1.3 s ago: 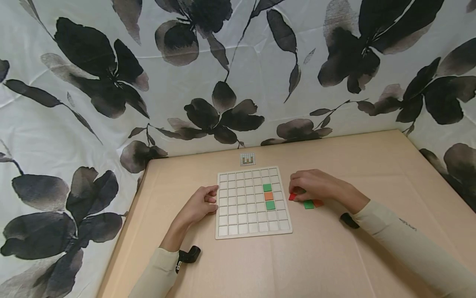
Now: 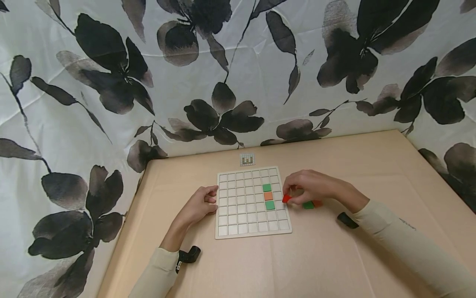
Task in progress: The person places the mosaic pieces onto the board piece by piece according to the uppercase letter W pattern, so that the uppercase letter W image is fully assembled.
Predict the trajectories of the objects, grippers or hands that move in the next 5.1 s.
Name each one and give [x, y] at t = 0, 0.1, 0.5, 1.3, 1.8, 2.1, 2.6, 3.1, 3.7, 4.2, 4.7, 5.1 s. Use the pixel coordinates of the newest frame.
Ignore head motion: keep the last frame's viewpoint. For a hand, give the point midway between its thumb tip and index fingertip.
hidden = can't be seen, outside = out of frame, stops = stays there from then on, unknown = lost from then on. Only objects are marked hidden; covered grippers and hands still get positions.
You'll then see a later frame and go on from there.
red quarter-circle mosaic tile: [286, 199] [285, 199] [282, 202] [276, 209] [274, 212] stops
right hand: [287, 201] [286, 201] [282, 203] [277, 211] [274, 213] [272, 214] [271, 216] [271, 213] [279, 208] [287, 205] [293, 205] [298, 205]

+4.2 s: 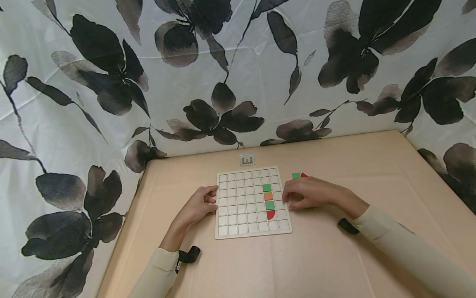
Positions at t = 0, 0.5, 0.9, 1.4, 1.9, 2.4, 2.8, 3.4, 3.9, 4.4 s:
right hand: [287, 205] [293, 206] [298, 205] [304, 207] [305, 209] stops

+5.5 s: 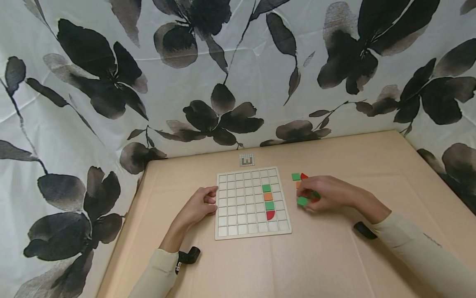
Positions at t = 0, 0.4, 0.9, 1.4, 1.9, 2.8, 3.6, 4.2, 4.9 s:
green square mosaic tile: [302, 201] [297, 200] [291, 200] [285, 201] [279, 204] [270, 209] [264, 212] [261, 215] [261, 216]
right hand: [302, 205] [297, 203] [291, 203] [285, 204] [279, 207] [271, 211] [264, 216] stops

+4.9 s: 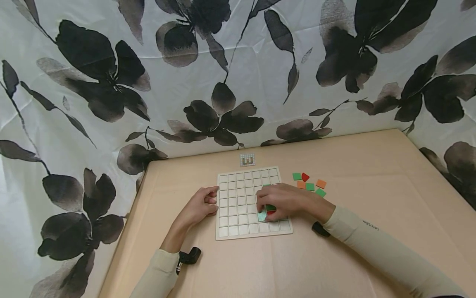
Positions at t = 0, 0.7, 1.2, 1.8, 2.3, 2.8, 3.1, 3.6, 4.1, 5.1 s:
right hand: [263, 218] [264, 216] [277, 201] [295, 190] [301, 190] [301, 190] [300, 190] [300, 190] [301, 192] [298, 194]

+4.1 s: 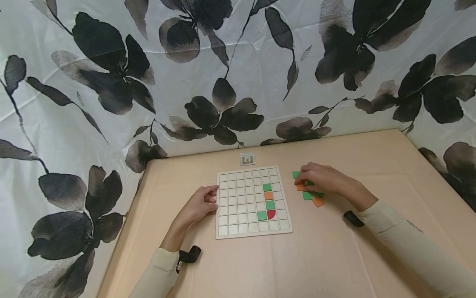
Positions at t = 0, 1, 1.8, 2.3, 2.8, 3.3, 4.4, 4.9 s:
orange square mosaic tile: [301, 187] [298, 190] [293, 190] [287, 191] [281, 194] [277, 197] [263, 207] [257, 212]
right hand: [301, 190] [298, 191] [293, 190] [287, 193] [282, 196] [276, 200] [263, 209] [256, 214]

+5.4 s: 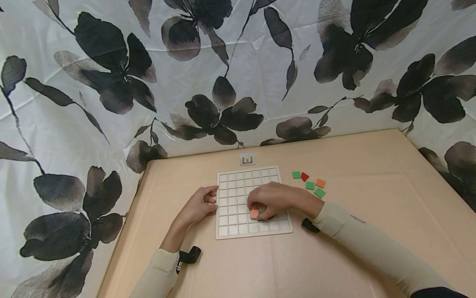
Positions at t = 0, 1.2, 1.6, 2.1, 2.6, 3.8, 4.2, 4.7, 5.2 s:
right hand: [254, 216] [251, 219] [253, 218] [256, 217] [269, 208] [287, 186] [292, 182] [296, 181] [296, 180]

